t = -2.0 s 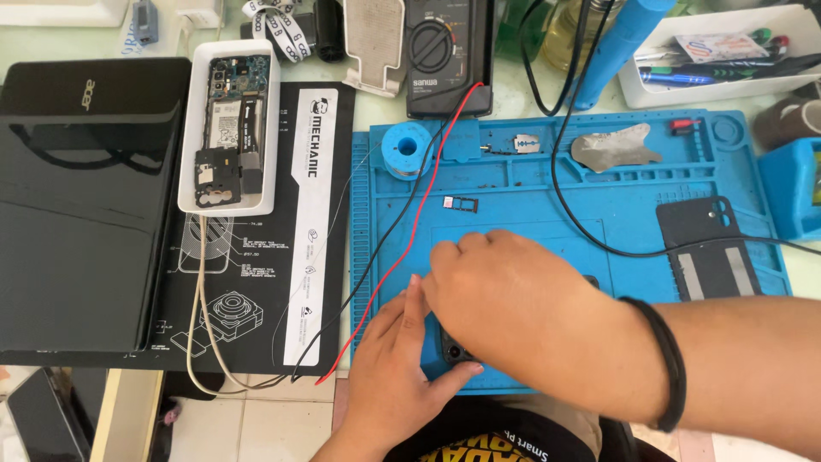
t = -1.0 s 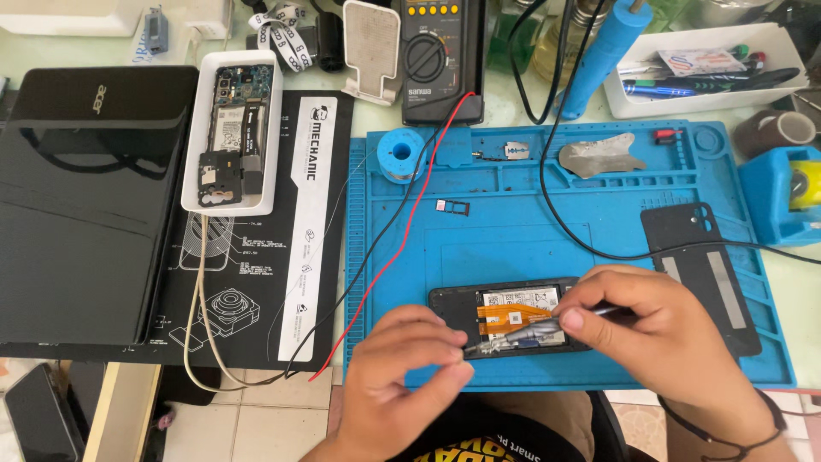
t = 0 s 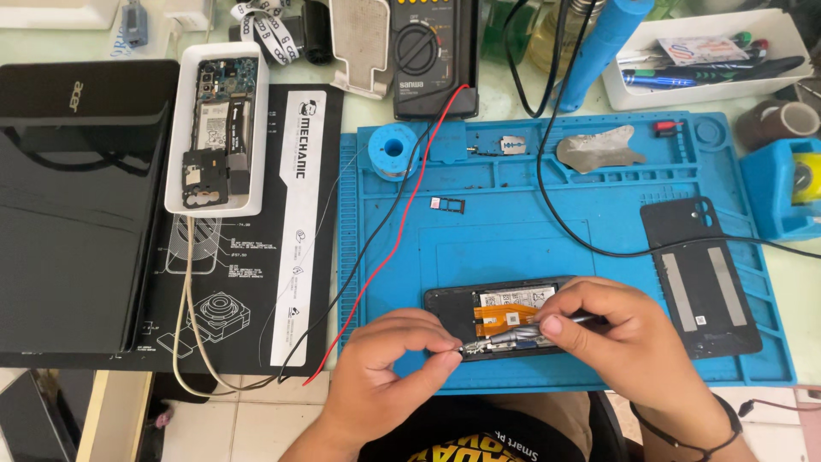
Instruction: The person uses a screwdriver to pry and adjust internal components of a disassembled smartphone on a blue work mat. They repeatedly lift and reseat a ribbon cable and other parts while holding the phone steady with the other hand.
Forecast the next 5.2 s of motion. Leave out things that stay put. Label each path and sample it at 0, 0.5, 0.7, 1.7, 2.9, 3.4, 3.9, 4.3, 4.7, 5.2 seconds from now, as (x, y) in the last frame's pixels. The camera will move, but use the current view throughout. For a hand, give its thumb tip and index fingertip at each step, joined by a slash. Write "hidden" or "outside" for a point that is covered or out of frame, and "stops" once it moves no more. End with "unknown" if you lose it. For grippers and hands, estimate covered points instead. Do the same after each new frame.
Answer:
silver precision screwdriver: (534, 330) (536, 326) (538, 305) hidden hidden hidden hidden hidden hidden hidden
left hand: (453, 360)/(449, 349) (463, 365)/(453, 333) (467, 381)/(433, 287) (464, 368)/(413, 271) (465, 370)/(404, 275) (462, 370)/(396, 278) (463, 371)/(386, 276) (464, 373)/(394, 277) (465, 370)/(397, 278) (458, 359)/(405, 280)
right hand: (545, 325)/(543, 324) (554, 324)/(551, 313) (564, 311)/(562, 289) (500, 341)/(492, 323) (466, 326)/(473, 306) (474, 326)/(485, 311) (476, 335)/(477, 315) (459, 331)/(478, 312) (477, 330)/(472, 312) (493, 336)/(486, 314)

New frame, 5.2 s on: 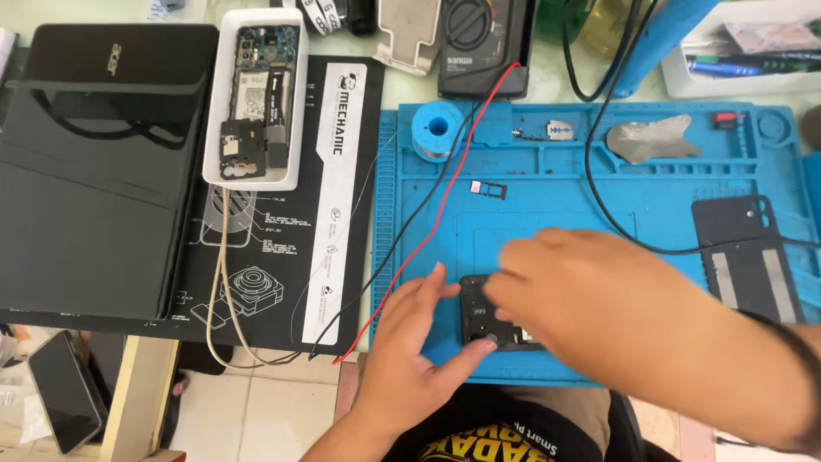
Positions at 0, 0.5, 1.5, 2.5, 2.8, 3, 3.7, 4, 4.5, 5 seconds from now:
silver precision screwdriver: hidden (597, 307) (608, 319) (606, 330) (605, 331) (614, 341) (616, 339) (608, 344) (582, 319) (528, 311)
left hand: (488, 348)/(439, 264) (525, 351)/(516, 325) (515, 345)/(503, 335) (521, 341)/(509, 333) (528, 343)/(512, 337) (524, 340)/(511, 334) (525, 340)/(510, 332) (524, 346)/(514, 342) (513, 379)/(470, 258) (507, 360)/(463, 255)
right hand: (528, 327)/(522, 303) (619, 313)/(617, 304) (630, 329)/(632, 303) (628, 342)/(642, 312) (628, 347)/(645, 319) (634, 354)/(657, 325) (631, 351)/(656, 325) (629, 357)/(653, 333) (599, 340)/(612, 315) (546, 336)/(549, 311)

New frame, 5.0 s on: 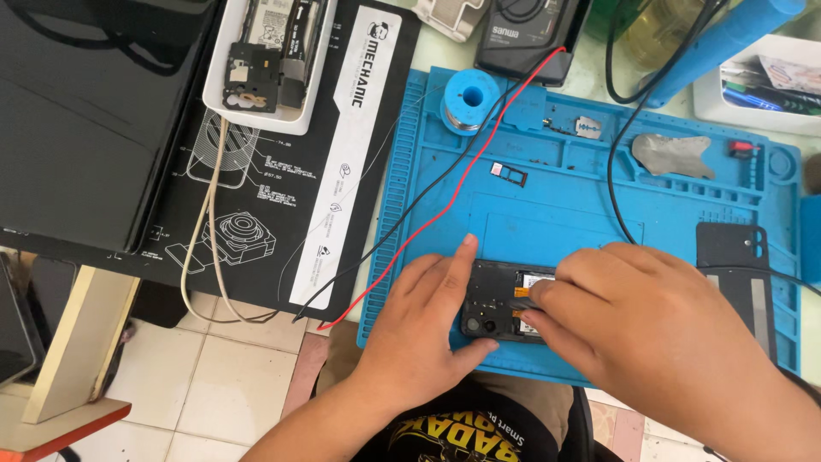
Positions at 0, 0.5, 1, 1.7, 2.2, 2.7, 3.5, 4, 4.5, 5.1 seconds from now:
silver precision screwdriver: (526, 304) (549, 296) (572, 289) (571, 297) (567, 302) (535, 300) (552, 295) (547, 296) (544, 301) (541, 313)
left hand: (491, 349)/(468, 238) (491, 350)/(475, 246) (478, 336)/(456, 242) (475, 328)/(454, 235) (497, 366)/(445, 231) (512, 379)/(501, 298) (506, 365)/(490, 264) (505, 364)/(490, 267) (465, 314)/(463, 241) (468, 312)/(433, 221)
right hand: (540, 331)/(548, 306) (532, 334)/(539, 322) (586, 306)/(586, 278) (583, 313)/(584, 284) (578, 313)/(584, 288) (541, 316)/(557, 298) (548, 303)/(570, 289) (547, 307)/(568, 292) (562, 315)/(568, 290) (561, 333)/(557, 308)

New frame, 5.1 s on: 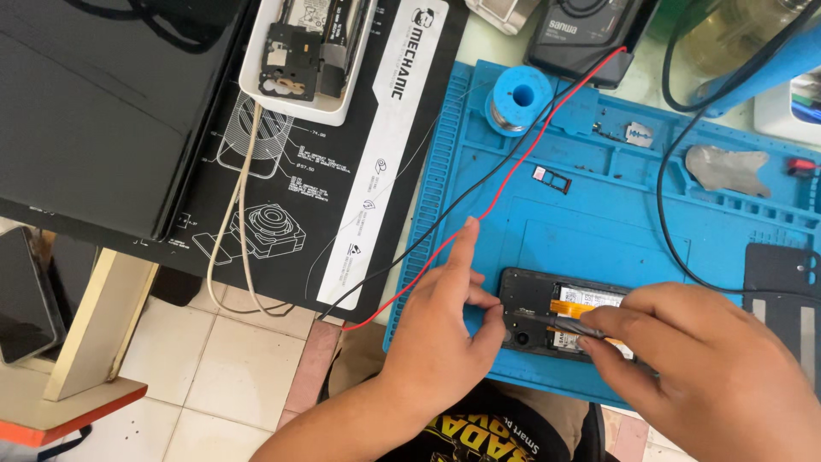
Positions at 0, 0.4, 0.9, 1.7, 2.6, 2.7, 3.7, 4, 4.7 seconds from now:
silver precision screwdriver: (575, 326) (575, 328) (571, 328) hidden hidden hidden (586, 304) (634, 340) (630, 361)
left hand: (496, 318)/(466, 222) (496, 317)/(468, 224) (497, 317)/(471, 224) (495, 317)/(474, 224) (512, 361)/(488, 246) (511, 361)/(484, 246) (523, 355)/(509, 273) (545, 355)/(541, 331) (532, 375)/(527, 359)
right hand: (595, 349)/(594, 323) (593, 350)/(592, 324) (593, 351)/(591, 324) (564, 353)/(573, 332) (565, 360)/(568, 336) (554, 357)/(570, 340) (590, 329)/(604, 303) (642, 366)/(658, 329) (637, 383)/(645, 356)

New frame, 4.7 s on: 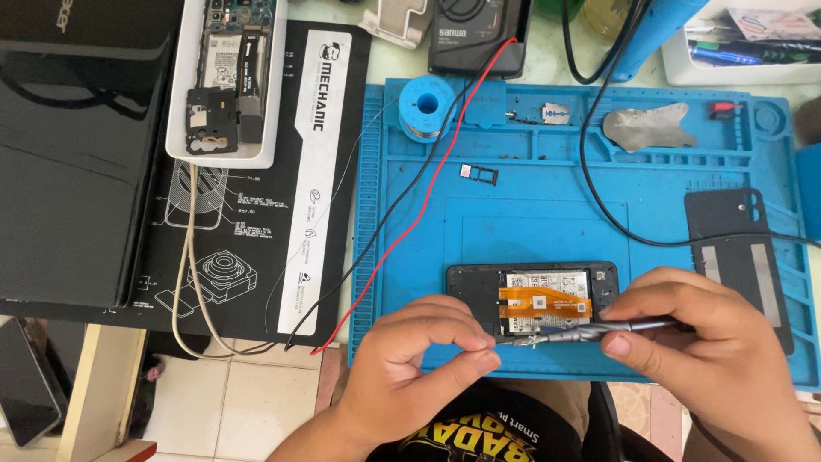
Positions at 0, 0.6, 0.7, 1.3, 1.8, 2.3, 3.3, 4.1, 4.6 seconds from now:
silver precision screwdriver: (598, 331) (585, 348) (582, 353) (532, 323) (515, 325) hidden hidden (565, 319) (561, 331)
left hand: (491, 363)/(482, 349) (499, 381)/(492, 370) (502, 388)/(495, 376) (509, 406)/(506, 323) (508, 394)/(499, 322) (498, 349)/(471, 255) (491, 350)/(470, 255) (484, 361)/(475, 322) (487, 358)/(488, 343)
right hand: (608, 351)/(610, 324) (600, 357)/(598, 338) (594, 354)/(594, 340) (557, 347)/(567, 330) (543, 354)/(555, 338) (551, 361)/(525, 332) (524, 366)/(537, 344) (567, 328)/(573, 312) (566, 331)/(579, 336)

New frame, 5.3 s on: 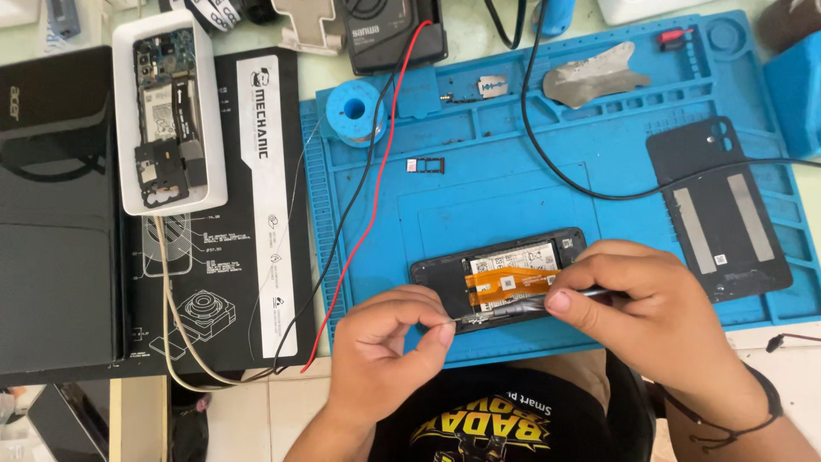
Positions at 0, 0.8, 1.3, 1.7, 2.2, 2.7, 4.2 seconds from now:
silver precision screwdriver: (541, 303) (547, 308) (544, 312) (545, 314) (543, 309) (519, 313) hidden
left hand: (446, 335)/(443, 325) (447, 334)/(440, 331) (449, 333)/(443, 329) (448, 342)/(444, 332) (515, 396)/(491, 296) (521, 394)/(502, 312) (484, 337)/(460, 257)
right hand: (553, 302)/(560, 297) (558, 318)/(567, 289) (557, 308)/(564, 304) (555, 329)/(565, 300) (562, 327)/(568, 300) (544, 333)/(547, 311) (565, 357)/(539, 328)

